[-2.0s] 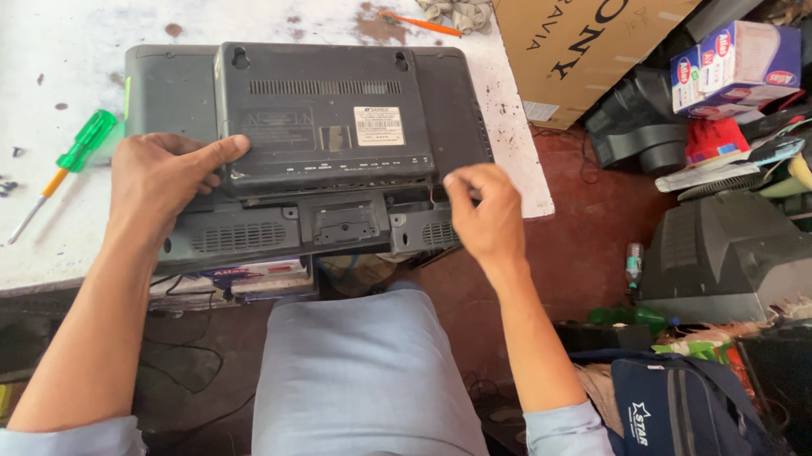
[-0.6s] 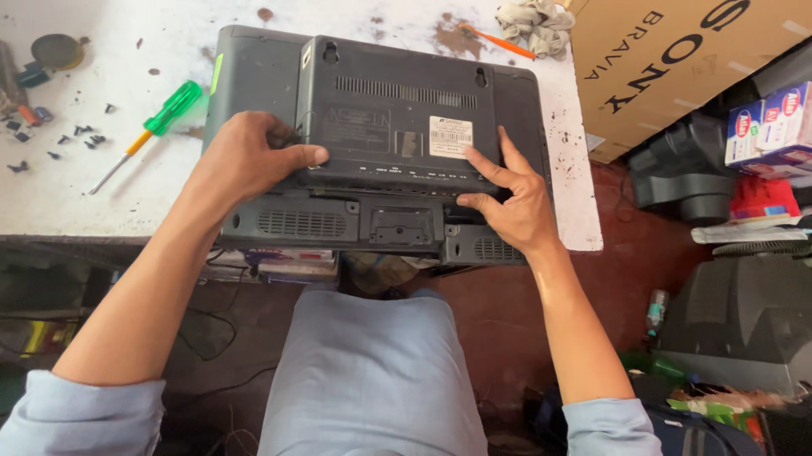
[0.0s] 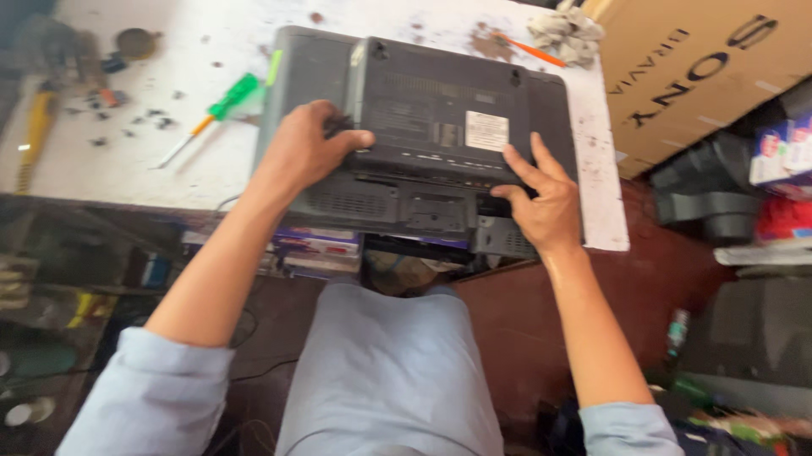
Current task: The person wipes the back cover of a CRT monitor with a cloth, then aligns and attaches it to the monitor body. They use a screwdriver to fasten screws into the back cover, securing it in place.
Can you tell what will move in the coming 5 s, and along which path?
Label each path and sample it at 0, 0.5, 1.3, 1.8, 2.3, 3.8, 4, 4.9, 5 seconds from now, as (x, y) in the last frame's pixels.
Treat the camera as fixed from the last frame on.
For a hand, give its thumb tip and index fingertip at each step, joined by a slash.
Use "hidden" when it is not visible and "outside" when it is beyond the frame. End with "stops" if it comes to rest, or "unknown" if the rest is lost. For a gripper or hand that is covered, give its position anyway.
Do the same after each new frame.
left hand: (369, 137)/(336, 118) (346, 163)/(329, 120) (374, 153)/(343, 114) (381, 152)/(346, 108) (379, 144)/(349, 81) (381, 151)/(343, 93) (382, 149)/(339, 96) stops
right hand: (496, 190)/(507, 147) (490, 177)/(511, 132) (492, 197)/(503, 158) (521, 155)/(544, 124) (493, 157)/(514, 106) (513, 142)/(533, 107) (511, 141)/(534, 119) (336, 239)/(354, 185) (335, 236)/(352, 185)

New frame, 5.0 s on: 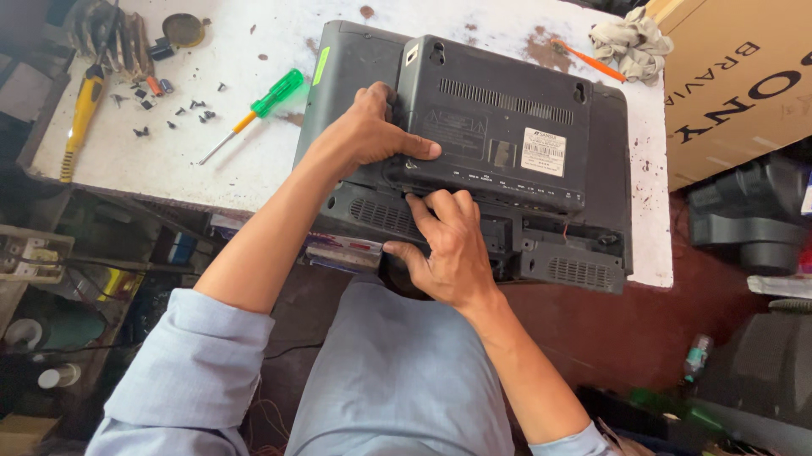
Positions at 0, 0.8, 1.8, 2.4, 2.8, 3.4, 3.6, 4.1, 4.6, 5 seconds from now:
left hand: (435, 156)/(389, 100) (436, 154)/(389, 103) (437, 155)/(389, 102) (430, 163)/(386, 99) (430, 162)/(389, 100) (434, 148)/(395, 79) (463, 99)/(413, 24) (482, 97)/(437, 45) (485, 86)/(429, 39) (484, 85)/(429, 39)
right hand: (385, 247)/(406, 196) (393, 247)/(408, 198) (481, 200)/(486, 193) (547, 157)/(560, 150) (564, 199)/(592, 151) (551, 202)/(599, 134) (546, 204)/(574, 141) (544, 207)/(557, 164) (545, 203)/(562, 162) (505, 207)/(556, 156)

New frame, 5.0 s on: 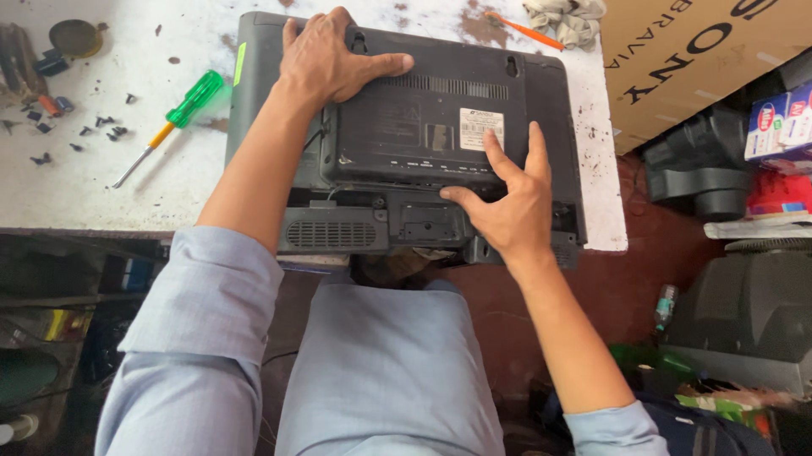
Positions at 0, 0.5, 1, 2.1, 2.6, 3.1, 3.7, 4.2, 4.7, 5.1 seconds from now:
black vented back cover with white label: (426, 109) (430, 110) (423, 115) (422, 112) (412, 115) (416, 113) (419, 109) (406, 104) stops
black speaker module with grille: (325, 232) (325, 232) (325, 232) (325, 232) (325, 232) (325, 232) (325, 232) (325, 232) (307, 231) (302, 232)
left hand: (408, 72)/(345, 28) (404, 67)/(349, 43) (401, 69)/(343, 37) (347, 84)/(311, 71) (320, 85)/(315, 129) (351, 120)/(317, 122) (347, 90)/(316, 124) (345, 71)/(314, 113) (351, 104)/(314, 124) (351, 103)/(314, 121)
right hand: (447, 197)/(490, 138) (445, 194)/(484, 147) (402, 186)/(411, 149) (400, 166)/(435, 124) (476, 121)/(482, 111) (483, 122)/(488, 102) (497, 122)/(508, 92) (464, 165)/(473, 151) (329, 260)/(329, 213) (301, 265)/(328, 208)

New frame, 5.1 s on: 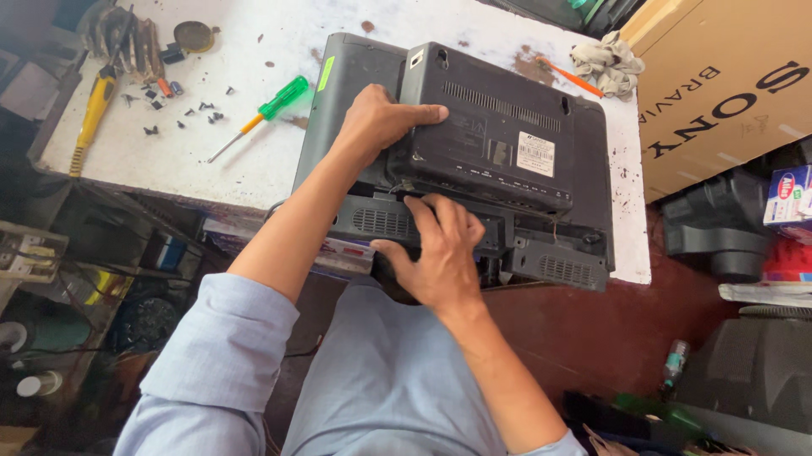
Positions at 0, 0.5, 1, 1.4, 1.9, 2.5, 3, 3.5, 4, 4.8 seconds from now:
black speaker module with grille: (376, 220) (371, 219) (368, 222) (367, 217) (382, 219) (397, 218) stops
left hand: (441, 115)/(401, 127) (442, 117)/(403, 131) (444, 118)/(402, 129) (443, 119)/(403, 132) (439, 128)/(388, 123) (437, 148)/(397, 123) (437, 150)/(396, 125) (435, 146)/(392, 122) (434, 142)/(392, 121) (433, 178)/(413, 94)
right hand: (376, 247)/(409, 200) (352, 245)/(400, 189) (349, 246)/(400, 187) (349, 243)/(394, 187) (374, 240)/(419, 199) (536, 176)/(568, 165) (555, 187)/(585, 153) (543, 210)/(582, 151) (539, 203)/(582, 151) (540, 199)/(561, 156)

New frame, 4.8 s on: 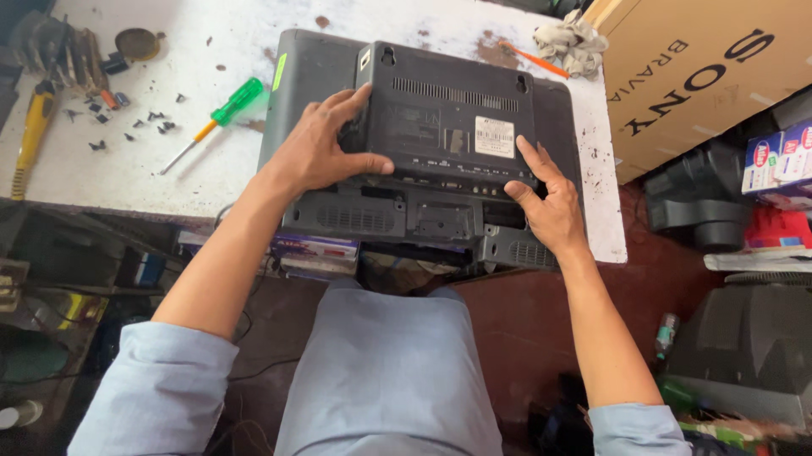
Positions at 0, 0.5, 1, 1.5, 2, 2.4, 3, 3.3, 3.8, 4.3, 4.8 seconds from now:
black speaker module with grille: (348, 218) (348, 218) (335, 218) (336, 216) (341, 214) (344, 211) (347, 202) stops
black speaker module with grille: (523, 250) (523, 250) (523, 250) (523, 250) (523, 250) (523, 250) (518, 242) (525, 238) (518, 221) (525, 221) (539, 227)
left hand: (388, 173)/(361, 88) (381, 170)/(345, 122) (308, 244)/(292, 182) (315, 246)/(296, 182) (322, 240)/(296, 190) (326, 238)/(298, 189) (375, 237)/(340, 175) (443, 244)/(433, 203) (471, 253)/(477, 213) (480, 241)/(480, 212) (483, 244)/(484, 214)
right hand: (500, 185)/(520, 139) (501, 185)/(521, 141) (373, 248)/(382, 199) (381, 241)/(386, 200) (379, 239)/(398, 210) (382, 236)/(400, 209) (491, 270)/(519, 226) (517, 261)/(527, 219) (520, 246)/(519, 205) (516, 247)/(527, 213) (529, 251)/(580, 209)

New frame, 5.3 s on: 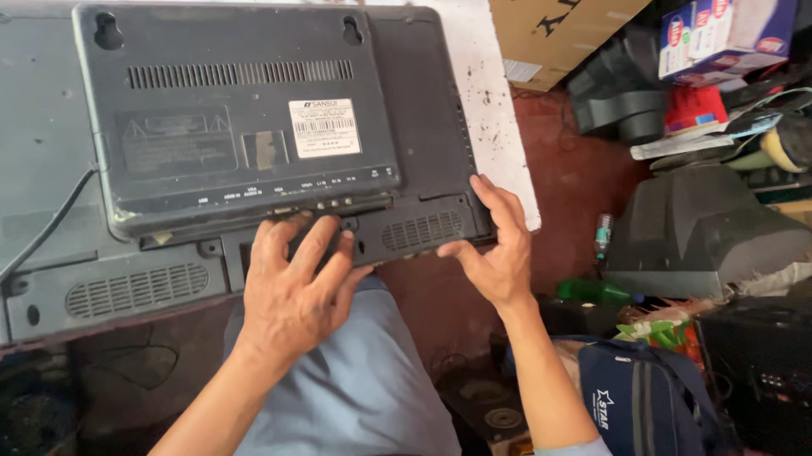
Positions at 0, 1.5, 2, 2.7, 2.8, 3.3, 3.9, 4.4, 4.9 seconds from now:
black speaker module with grille: (416, 229) (413, 225) (417, 216) (417, 228) (419, 225) (416, 242) (419, 243) (419, 242) (429, 244)
left hand: (359, 267)/(345, 235) (377, 275)/(349, 241) (369, 269)/(347, 225) (373, 278)/(332, 235) (371, 283)/(317, 242) (380, 281)/(307, 237) (378, 275)/(314, 236) (384, 280)/(316, 231) (382, 285)/(364, 225)
right hand: (432, 248)/(476, 176) (446, 236)/(474, 174) (486, 176)/(486, 162) (472, 160)/(471, 150) (464, 184)/(472, 166) (424, 278)/(434, 206) (422, 277)/(438, 209) (427, 277)/(439, 205) (445, 273)/(442, 220)

